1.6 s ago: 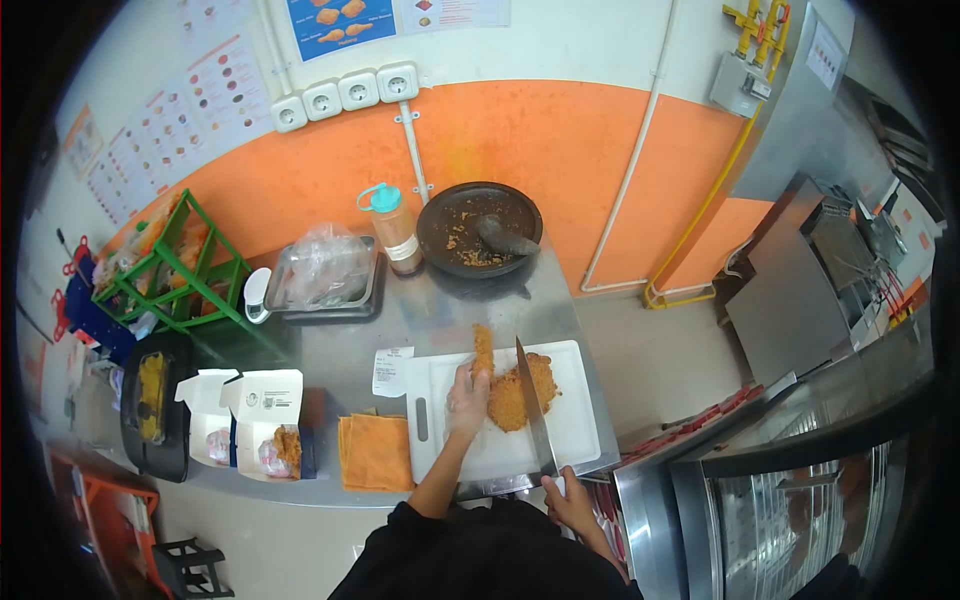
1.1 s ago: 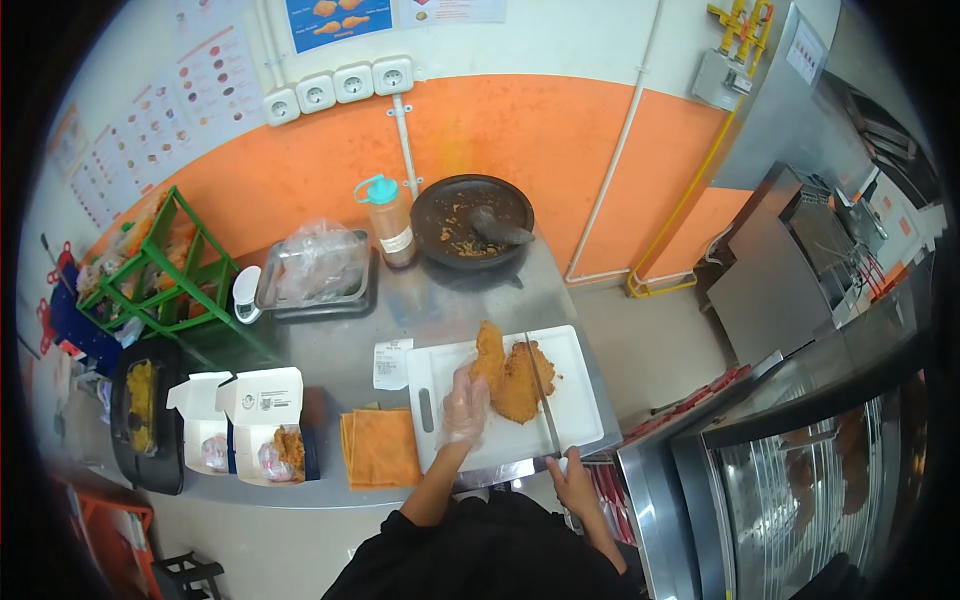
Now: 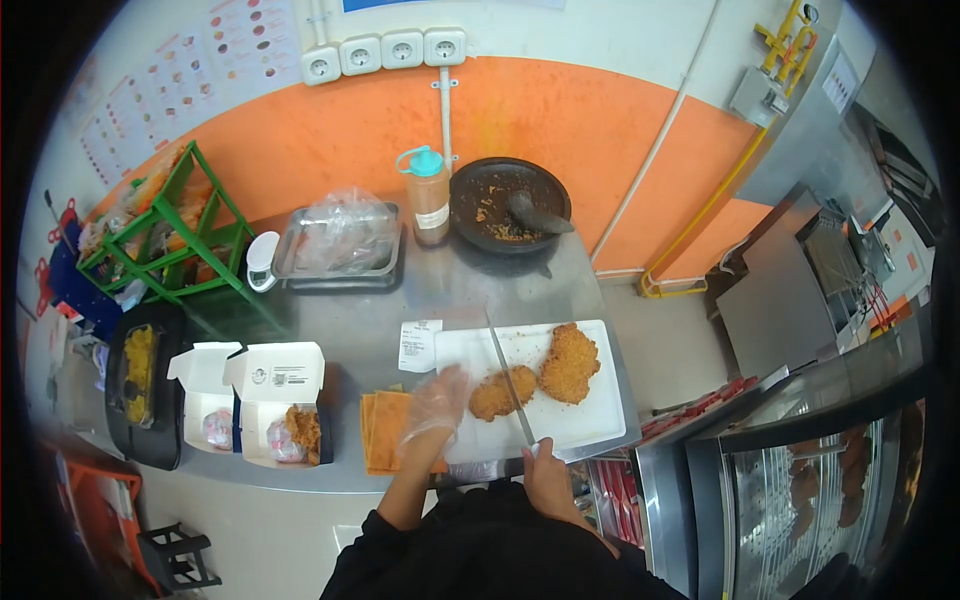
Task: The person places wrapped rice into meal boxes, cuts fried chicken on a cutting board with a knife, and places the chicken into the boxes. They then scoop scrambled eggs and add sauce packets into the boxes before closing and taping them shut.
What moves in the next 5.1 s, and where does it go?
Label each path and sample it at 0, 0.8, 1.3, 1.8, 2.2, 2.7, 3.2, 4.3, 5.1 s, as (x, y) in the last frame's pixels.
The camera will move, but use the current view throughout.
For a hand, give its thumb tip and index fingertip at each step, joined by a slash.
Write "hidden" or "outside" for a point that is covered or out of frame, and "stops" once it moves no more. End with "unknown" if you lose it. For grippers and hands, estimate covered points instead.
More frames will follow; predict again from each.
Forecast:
large knife with white handle: (511, 390) (515, 388) (517, 380) (520, 376) (487, 396) (493, 375) (493, 405) (576, 382) (505, 346)
narrow fried chicken fillet: (502, 393) (502, 393) (502, 393) (502, 393) (502, 393) (505, 391) (506, 389) (527, 380) (204, 416)
right hand: (522, 450)/(538, 450) (516, 437)/(534, 438) (521, 420)/(538, 421) (521, 417)/(539, 416) (494, 436)/(511, 435) (504, 435)/(521, 433) (496, 440)/(515, 436) (585, 442)/(595, 436) (520, 407)/(530, 411)

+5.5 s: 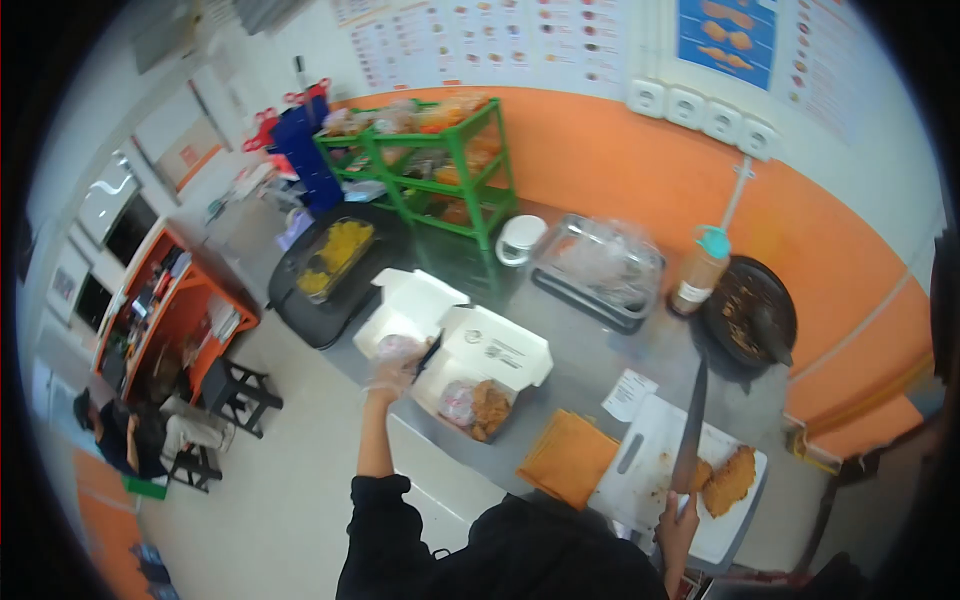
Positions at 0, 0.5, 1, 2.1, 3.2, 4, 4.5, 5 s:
large knife with white handle: (690, 442) (748, 493) (714, 469) (680, 471) stops
narrow fried chicken fillet: (465, 373) (568, 419) (665, 455) (412, 353) stops
clear plastic bag of sauce packets: (612, 265) (612, 265) (612, 265) (612, 265) (614, 274) (618, 271) (627, 281) (621, 271)
left hand: (416, 359)/(420, 348) (705, 492)/(705, 460) (670, 478)/(674, 444) (385, 350)/(388, 326) (344, 264)/(365, 255) (343, 252)/(364, 244) (332, 263)/(354, 255) (294, 272)/(316, 258)
right hand: (670, 492)/(672, 494) (716, 544)/(719, 547) (693, 540)/(706, 524) (574, 378)/(578, 370) (642, 357)/(652, 345) (629, 259)/(636, 242) (614, 286)/(632, 276) (538, 285)/(544, 283)

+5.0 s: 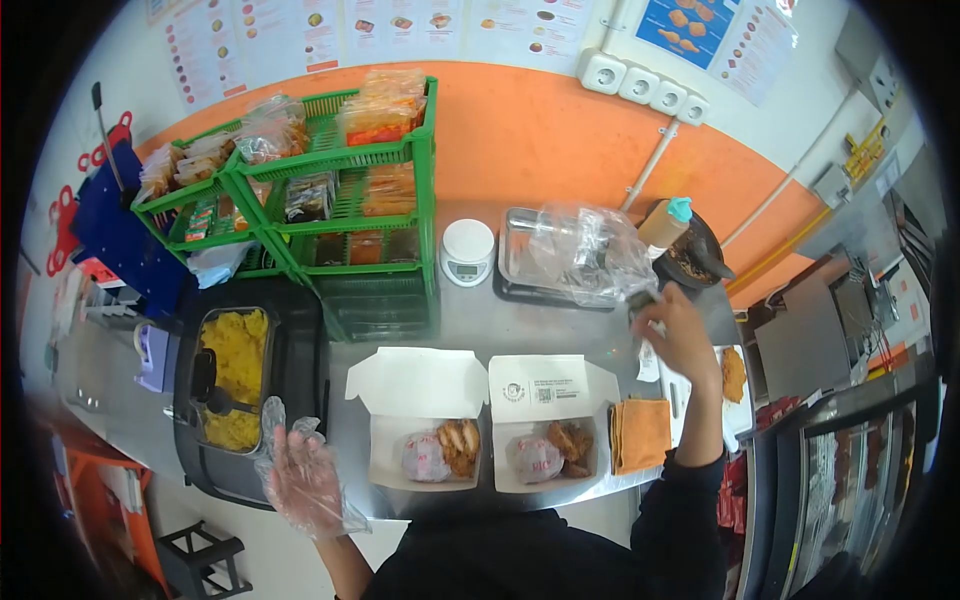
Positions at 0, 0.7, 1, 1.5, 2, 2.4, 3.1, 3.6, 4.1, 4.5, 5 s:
green sauce packet: (642, 304) (549, 412) (537, 428) (418, 438) (409, 435) stops
green sauce packet: (639, 310) (520, 435) (511, 433) hidden hidden hidden hidden hidden hidden hidden hidden
black mesh food cover: (249, 390) (249, 390) (249, 390) (249, 390) (249, 390) (247, 397) (152, 277) (160, 264) (165, 412) (85, 445) (92, 442)
clear plastic wrap sheet: hidden hidden hidden hidden hidden (209, 393) (209, 393) (221, 361) stops
left hand: (266, 473)/(278, 427) (251, 487)/(265, 442) (241, 492)/(254, 446) (218, 508)/(222, 464) (189, 545)/(200, 544) (207, 476)/(226, 498) (63, 335)/(68, 365) (60, 301)/(79, 289) (139, 488)/(147, 477) (107, 529)/(106, 518) (110, 516)/(118, 512)
right hand: (640, 321)/(642, 316) (540, 442)/(547, 442) (537, 454)/(537, 445) (422, 436)/(405, 417) (332, 499)/(328, 486) (319, 475)/(332, 462) (268, 455)/(273, 446) (215, 369)/(216, 358) (213, 466)/(198, 443) (101, 462)/(99, 455) (106, 426)/(108, 427)

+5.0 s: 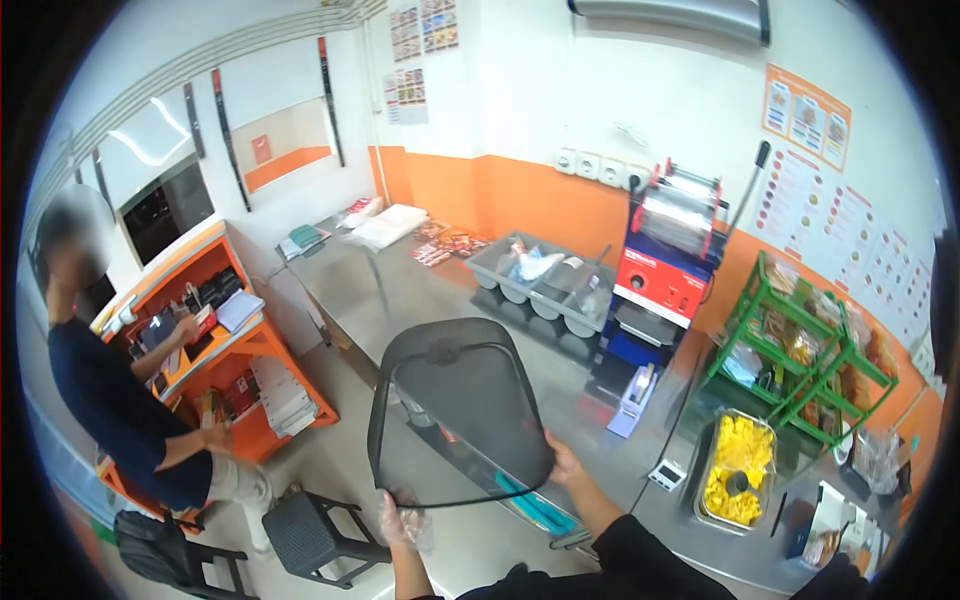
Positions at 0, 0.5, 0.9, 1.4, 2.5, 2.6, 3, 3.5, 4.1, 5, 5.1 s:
black mesh food cover: (456, 411) (408, 334) (406, 313) (425, 309) stops
gray measuring scoop: (737, 483) (737, 483) (737, 483) (736, 484) (715, 510) (712, 511) (718, 505) (731, 483) (755, 486) (803, 550) (804, 550)
portion of scrambled eggs: hidden hidden hidden hidden hidden hidden (715, 508) (738, 484) (757, 488) (803, 547) (805, 547)
left hand: (376, 493)/(400, 499) (378, 378)/(390, 382) (375, 351)/(388, 363) (451, 366)/(449, 366) (712, 511)/(696, 490) (713, 509)/(700, 489) (723, 493)/(706, 473) (752, 488)/(740, 458) (752, 488)/(747, 474) (798, 500)/(797, 492) (802, 499)/(799, 491)
right hand: (544, 425)/(523, 423) (517, 422)/(516, 418) (520, 425)/(517, 421) (752, 485)/(755, 476) (731, 526)/(727, 525) (734, 522)/(731, 521) (742, 493)/(734, 494) (762, 482)/(752, 486) (779, 494)/(775, 494) (808, 564)/(818, 548) (810, 564)/(820, 548)

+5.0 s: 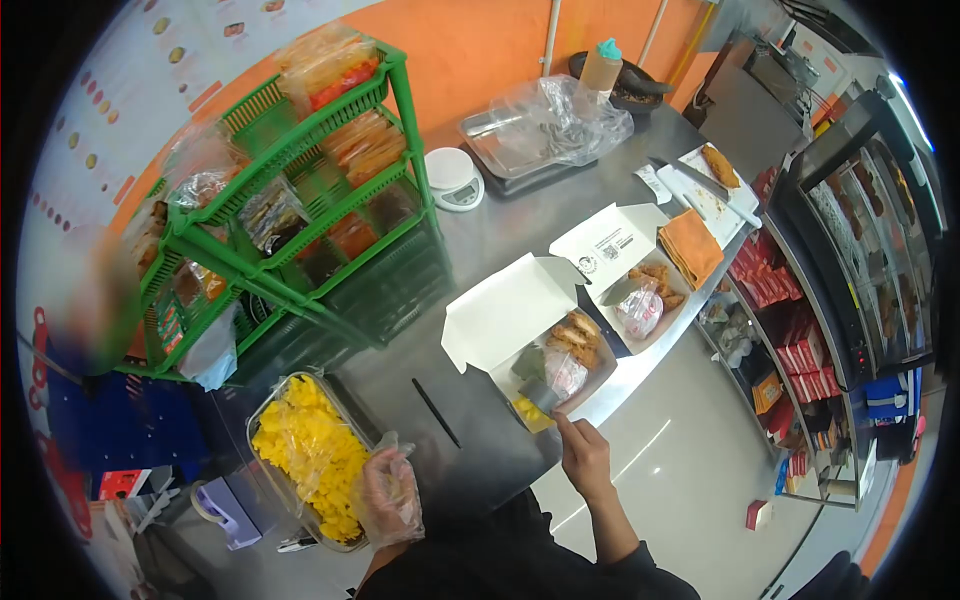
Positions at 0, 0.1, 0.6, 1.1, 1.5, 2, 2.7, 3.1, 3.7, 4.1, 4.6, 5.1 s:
gray measuring scoop: (538, 397) (541, 396) (577, 393) (399, 482) (376, 482) (368, 516) (364, 496) (466, 423) (639, 313) (640, 317) (658, 306) (362, 489)
portion of scrambled eggs: hidden hidden hidden hidden hidden hidden (364, 502) (462, 424) (627, 330) stops
left hand: (405, 465)/(391, 451) (405, 462)/(393, 449) (390, 478)/(378, 467) (313, 541)/(297, 535) (357, 560)/(341, 555) (362, 554)/(356, 547) (330, 522)/(331, 513) (434, 460)/(428, 444) (624, 332)/(622, 320) (559, 367)/(554, 356) (360, 500)/(352, 491) (327, 561)/(326, 563)
right hand: (564, 433)/(554, 411) (566, 432)/(556, 410) (593, 426)/(591, 416) (429, 510)/(422, 498) (409, 517)/(388, 500) (388, 527)/(372, 522) (367, 499)/(364, 497) (507, 427)/(496, 426) (669, 340)/(663, 321) (669, 347)/(663, 327) (679, 335)/(672, 326) (397, 506)/(376, 503)

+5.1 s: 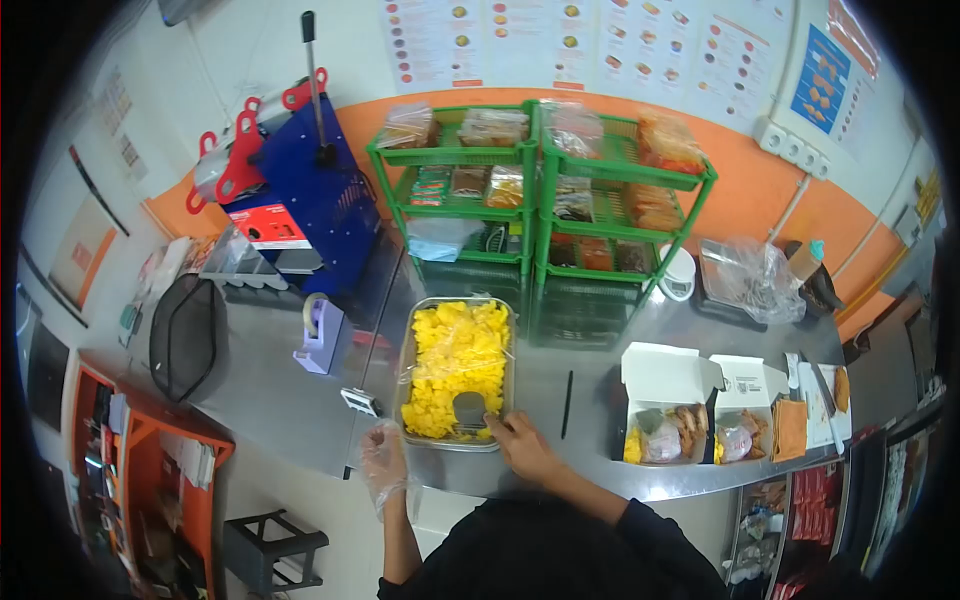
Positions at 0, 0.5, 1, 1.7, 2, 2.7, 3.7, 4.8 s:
clear plastic wrap sheet: (461, 342) (464, 338) (461, 382) (457, 358) stops
left hand: (391, 428)/(380, 430) (439, 441)/(446, 447) (453, 443)/(452, 443) (589, 435)/(557, 411) (728, 384)/(690, 355) (778, 401)/(770, 361) (656, 439)/(649, 424) (404, 467)/(399, 453)
right hand: (494, 436)/(482, 421) (477, 307)/(483, 295) (495, 470)/(486, 455) (704, 473)/(697, 475) (734, 457)/(743, 416) (755, 255)/(772, 232) (789, 314)/(786, 319) (404, 139)/(406, 116)

